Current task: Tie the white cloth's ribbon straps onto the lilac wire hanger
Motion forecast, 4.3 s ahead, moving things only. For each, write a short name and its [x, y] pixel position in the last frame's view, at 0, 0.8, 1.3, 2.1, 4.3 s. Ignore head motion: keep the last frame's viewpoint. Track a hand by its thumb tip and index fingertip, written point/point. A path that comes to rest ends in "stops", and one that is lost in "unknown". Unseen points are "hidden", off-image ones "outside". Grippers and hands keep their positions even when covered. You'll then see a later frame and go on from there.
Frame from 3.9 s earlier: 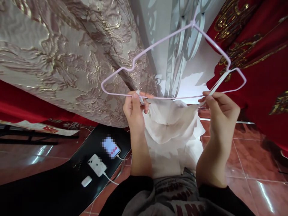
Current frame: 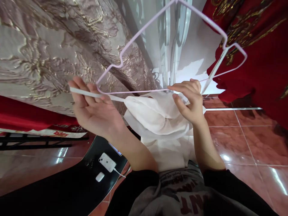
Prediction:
lilac wire hanger: [175, 54] [167, 55] [174, 55] [179, 56] [182, 55]
white cloth with ribbon straps: [164, 127] [170, 129] [173, 128] [163, 130] [174, 131]
left hand: [79, 93]/[76, 82] [136, 88]/[143, 94] [139, 88]/[146, 95] [99, 96]/[89, 92] [132, 89]/[136, 92]
right hand: [175, 96]/[168, 90] [206, 87]/[208, 74] [215, 63]/[207, 51] [191, 90]/[179, 92] [198, 80]/[205, 65]

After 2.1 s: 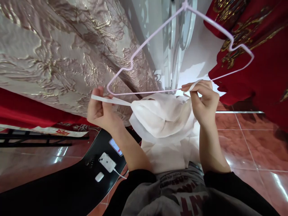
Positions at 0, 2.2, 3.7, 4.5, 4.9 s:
lilac wire hanger: [182, 59] [185, 58] [187, 57] [174, 60] [181, 62]
white cloth with ribbon straps: [165, 129] [176, 130] [172, 127] [175, 130] [175, 127]
left hand: [104, 95]/[95, 91] [136, 89]/[140, 92] [89, 87]/[90, 79] [141, 86]/[146, 90] [144, 86]/[148, 92]
right hand: [192, 91]/[181, 93] [200, 82]/[207, 67] [176, 92]/[172, 89] [222, 76]/[217, 71] [274, 58]/[287, 42]

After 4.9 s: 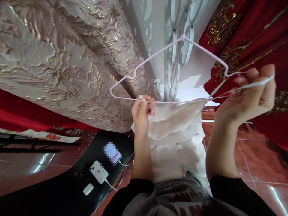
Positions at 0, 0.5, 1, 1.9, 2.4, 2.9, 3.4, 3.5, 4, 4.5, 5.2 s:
lilac wire hanger: [181, 77] [181, 76] [182, 75] [180, 76] [175, 74] [181, 76] [184, 76] [185, 76] [177, 74] [179, 74] [184, 74]
white cloth with ribbon straps: [175, 136] [176, 136] [172, 138] [165, 137] [168, 137] [177, 136] [175, 137] [174, 138] [170, 140] [167, 136] [172, 136]
left hand: [147, 96]/[150, 101] [146, 97]/[150, 101] [144, 103]/[143, 98] unknown
right hand: [256, 80]/[265, 69] [252, 88]/[287, 79] [180, 103]/[176, 98] [173, 106]/[173, 103] [182, 103]/[181, 107] [250, 90]/[261, 79] [223, 78]/[227, 66] [220, 83]/[228, 66] [169, 104]/[164, 98] [170, 106]/[166, 98] [200, 100]/[202, 101]

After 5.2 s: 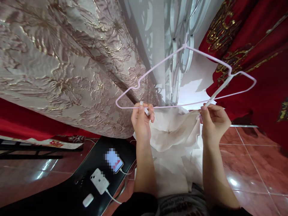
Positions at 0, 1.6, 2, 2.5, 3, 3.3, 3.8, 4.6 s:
lilac wire hanger: [185, 82] [183, 82] [179, 80] [180, 81] [176, 81] [181, 81] [185, 81] [182, 80]
white cloth with ribbon straps: [175, 145] [180, 146] [171, 146] [168, 145] [172, 146] [180, 146] [178, 147] [169, 143]
left hand: [144, 104]/[147, 109] [141, 104]/[143, 110] [129, 114]/[126, 107] [131, 93]/[129, 92] [136, 106]/[140, 108] [137, 106]/[142, 110] [140, 105]/[144, 109] [113, 103]/[104, 90]
right hand: [203, 107]/[205, 107] [278, 101]/[273, 93] [177, 109]/[174, 106] [176, 114]/[175, 111] [174, 118]/[171, 111] [248, 100]/[252, 96] [234, 97]/[243, 83] [180, 114]/[173, 108]

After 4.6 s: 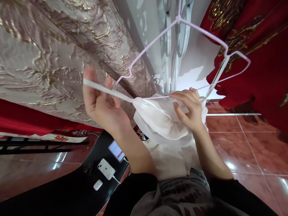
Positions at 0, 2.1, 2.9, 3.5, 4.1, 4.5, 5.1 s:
lilac wire hanger: [179, 65] [182, 62] [178, 65] [169, 64] [175, 63] [174, 61] [173, 64]
white cloth with ribbon straps: [166, 132] [172, 135] [165, 132] [167, 134] [174, 136] [169, 133] [172, 133]
left hand: [105, 94]/[91, 79] [142, 97]/[145, 102] [120, 81]/[121, 74] [129, 99]/[133, 99] [129, 96]/[135, 99] [137, 98]/[142, 99] [150, 106]/[148, 103]

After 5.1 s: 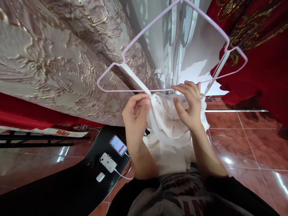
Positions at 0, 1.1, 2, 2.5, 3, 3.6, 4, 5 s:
lilac wire hanger: [176, 54] [178, 52] [174, 52] [177, 52] [183, 53] [181, 54] [183, 51] [182, 54]
white cloth with ribbon straps: [174, 128] [169, 128] [170, 128] [171, 129] [175, 129] [168, 130] [167, 129] [172, 130]
left hand: [152, 99]/[150, 97] [121, 99]/[113, 87] [132, 90]/[135, 91] [130, 89]/[135, 93] [137, 90]/[138, 94] [118, 100]/[112, 90] [96, 85]/[96, 78] [120, 92]/[124, 96]
right hand: [175, 99]/[172, 89] [174, 100]/[172, 88] [207, 94]/[221, 81] [207, 85]/[204, 82] unknown

